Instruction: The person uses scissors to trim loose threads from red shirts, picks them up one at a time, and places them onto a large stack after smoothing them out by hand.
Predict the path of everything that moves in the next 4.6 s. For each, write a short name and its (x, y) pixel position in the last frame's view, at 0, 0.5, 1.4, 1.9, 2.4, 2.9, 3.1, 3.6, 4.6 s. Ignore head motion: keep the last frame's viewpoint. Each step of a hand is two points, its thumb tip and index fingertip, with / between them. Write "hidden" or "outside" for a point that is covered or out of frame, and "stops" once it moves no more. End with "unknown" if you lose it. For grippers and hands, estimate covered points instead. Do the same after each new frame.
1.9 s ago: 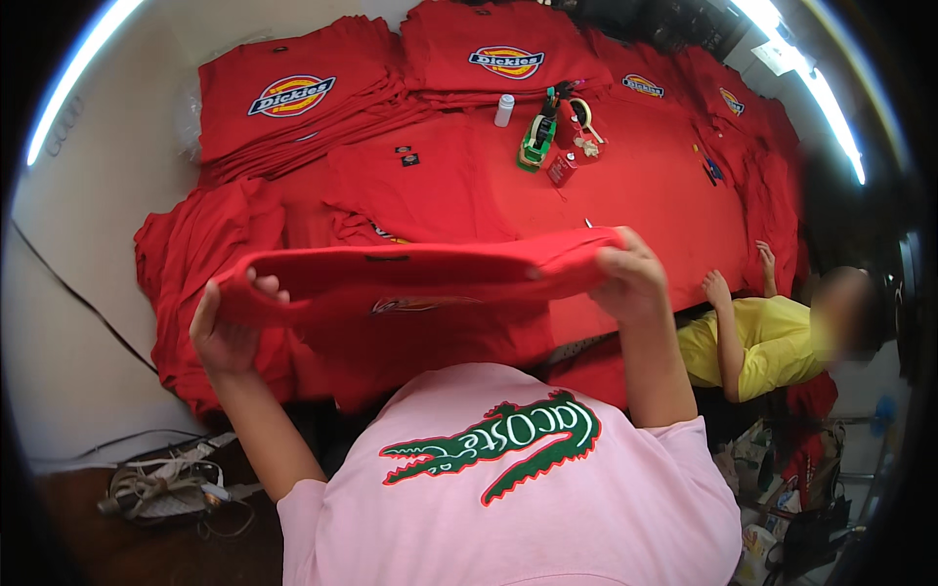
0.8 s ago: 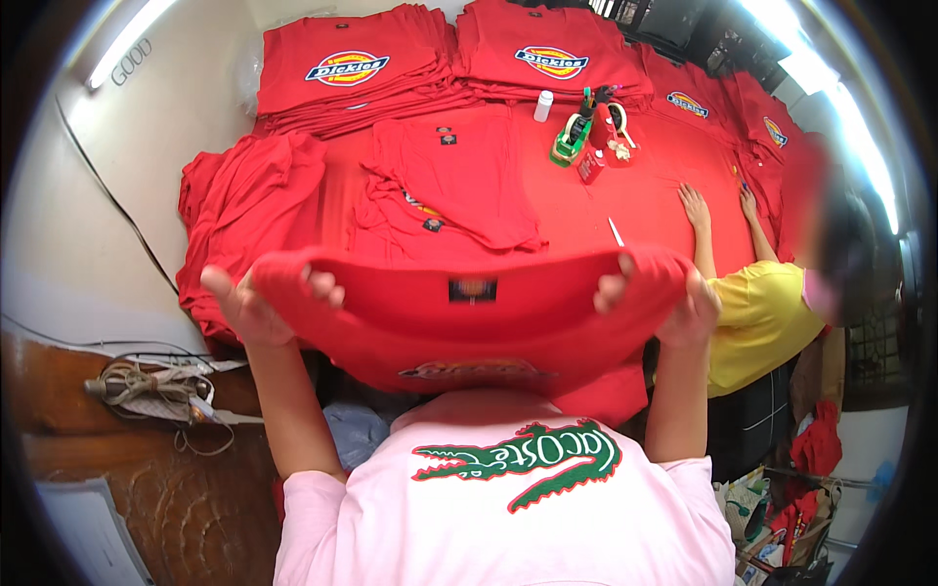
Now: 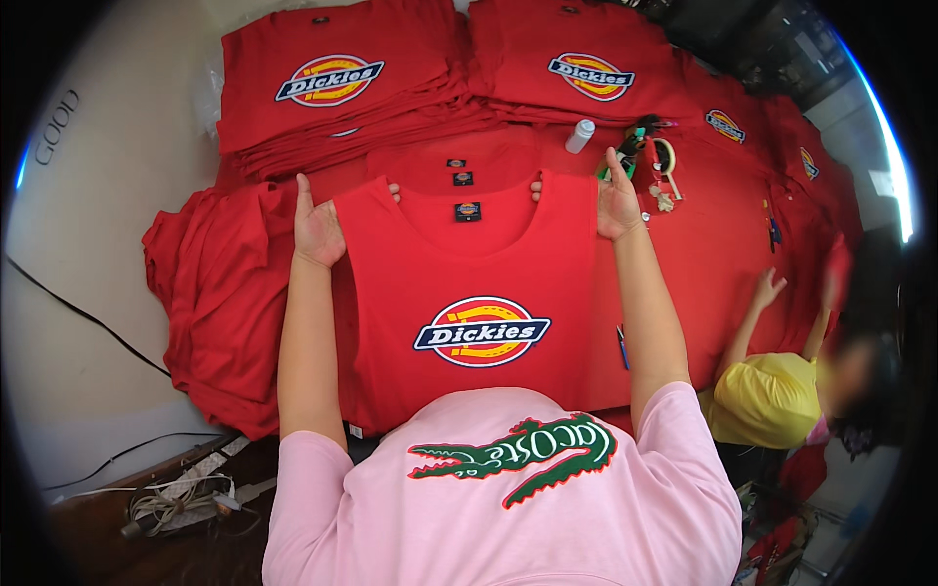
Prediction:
left hand: (297, 174)/(383, 182) (311, 171)/(387, 186) (506, 411)/(506, 309) (513, 413)/(502, 301) (511, 414)/(510, 317) (502, 412)/(505, 315) (498, 415)/(502, 310) (285, 181)/(371, 176) (367, 230)/(361, 222)
right hand: (615, 146)/(546, 174) (572, 149)/(538, 168) (518, 395)/(480, 305) (521, 390)/(475, 303) (520, 406)/(485, 298) (509, 393)/(474, 308) (500, 374)/(461, 314) (632, 149)/(557, 169) (599, 242)/(606, 221)

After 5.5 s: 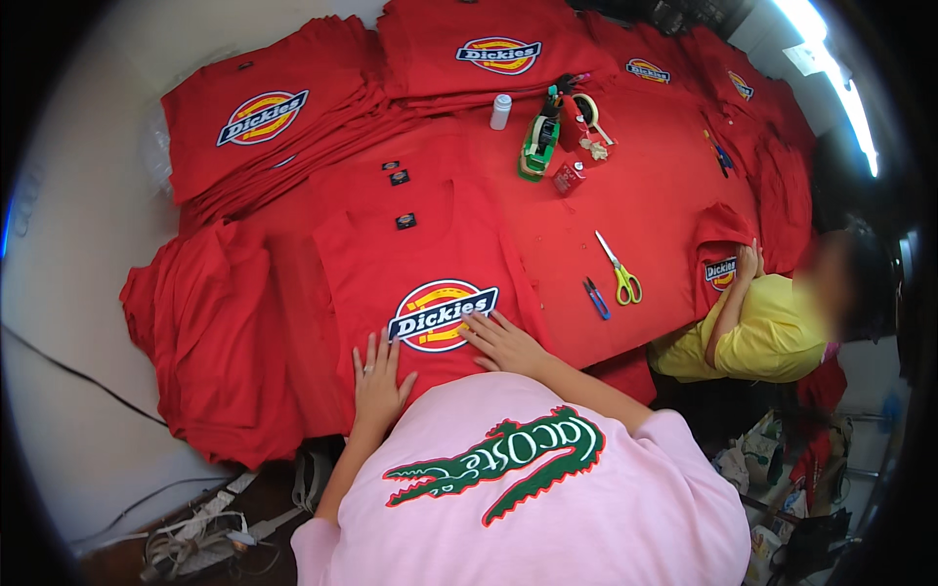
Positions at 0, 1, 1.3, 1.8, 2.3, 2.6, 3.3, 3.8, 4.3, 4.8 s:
red Dickies tank top: (437, 312) (443, 332) (438, 330) (445, 335) (442, 340) (448, 335) (436, 319) (444, 313) stops
left hand: (412, 369)/(391, 333) (338, 366)/(329, 354) (342, 370)/(339, 364) (340, 368)/(336, 365) (330, 377)/(318, 382) (329, 373)/(322, 374) (298, 341)/(294, 336) (374, 405)/(353, 402) (401, 440)/(380, 422) (419, 411)/(400, 396)
right hand: (480, 349)/(472, 312) (519, 302)/(519, 291) (536, 321)/(539, 307) (562, 293)/(564, 285) (565, 310)/(569, 301) (569, 300)/(573, 287) (591, 265)/(594, 249) (579, 332)/(583, 328) (495, 409)/(485, 400) (572, 363)/(572, 356)

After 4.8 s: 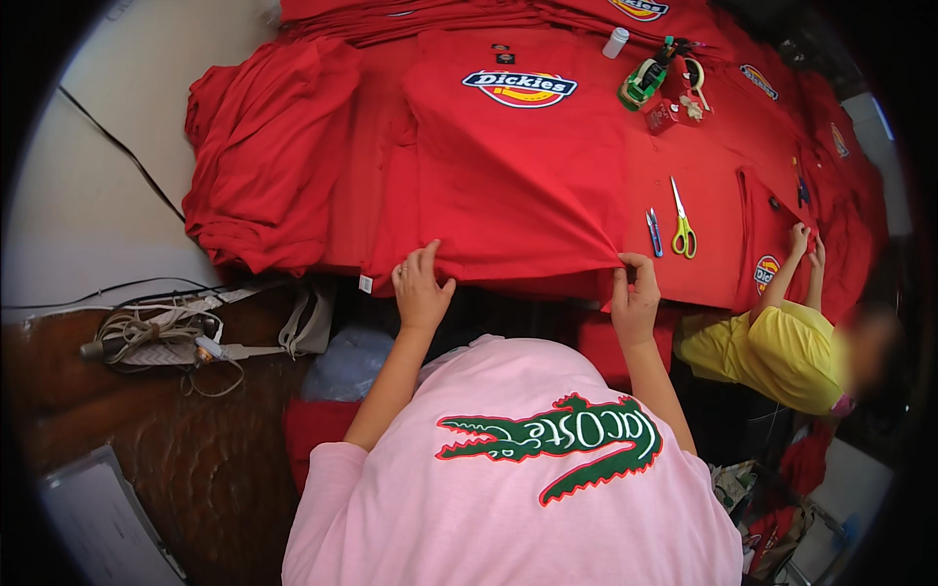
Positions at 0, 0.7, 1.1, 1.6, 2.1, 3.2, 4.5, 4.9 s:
red Dickies tank top: (516, 183) (528, 179) (534, 186) (531, 186) (530, 185) (503, 166) (524, 187) (524, 187)
small red can: (661, 117) (661, 117) (661, 117) (661, 117) (661, 117) (661, 117) (633, 138) (675, 108)
small piece of masking tape: hidden hidden hidden (702, 110) (706, 110) (510, 161) (486, 187) (486, 187)
left hand: (448, 272)/(436, 246) (487, 196)/(489, 157) (482, 174)/(478, 126) (478, 175)/(475, 132) (475, 175)/(472, 131) (458, 206)/(454, 179) (439, 226)/(444, 208) (439, 228)/(444, 209)
right hand: (619, 267)/(622, 258) (501, 214)/(499, 177) (682, 125)/(685, 129) (706, 118)/(704, 120) (712, 120)/(720, 117) (517, 166)/(529, 165) (645, 154)/(645, 126) (657, 112)/(682, 107)

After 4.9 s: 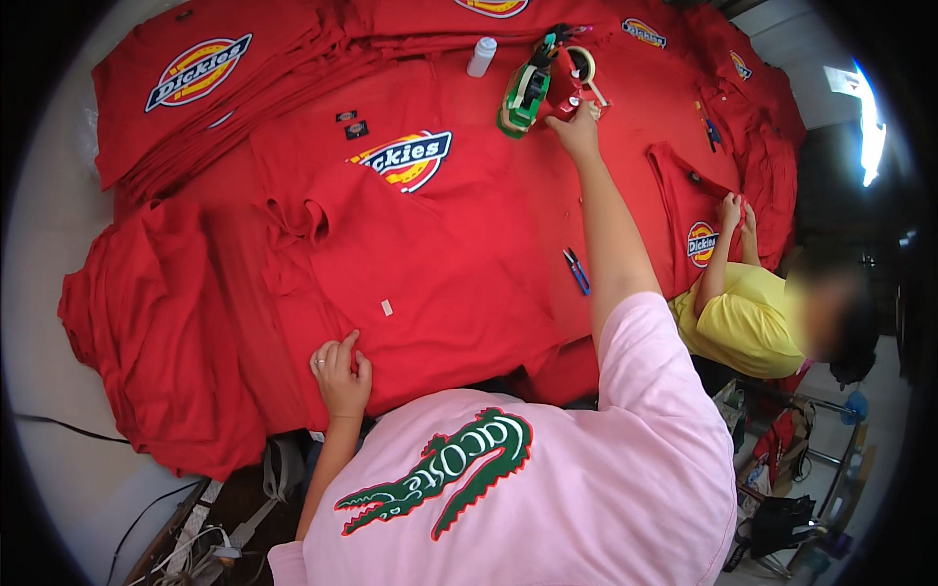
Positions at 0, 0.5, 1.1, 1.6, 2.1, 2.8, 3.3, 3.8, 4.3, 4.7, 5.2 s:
red Dickies tank top: (425, 271) (425, 271) (421, 281) (400, 323) (395, 295) (457, 371) (643, 479) (677, 507) (680, 455) (759, 403) (771, 372)
small piece of masking tape: (387, 308) (387, 308) (392, 329) (300, 413) hidden hidden hidden hidden hidden hidden hidden
left hand: (357, 355)/(354, 335) (392, 389)/(368, 357) (367, 389)/(362, 386) (305, 494)/(308, 497) (302, 370)/(280, 358) (276, 355)/(272, 349) (527, 453)/(537, 432) (688, 444)/(704, 415) (679, 414)/(687, 405) (734, 395)/(752, 384) (753, 363)/(755, 357)
right hand: (546, 119)/(573, 101) (542, 272)/(545, 236) (507, 357)/(509, 342) (482, 468)/(481, 448) (529, 262)/(527, 249) (624, 363)/(632, 364) (698, 509)/(707, 509) (701, 539)/(714, 531) (712, 474)/(720, 463) (780, 426)/(790, 420) (803, 378)/(805, 373)

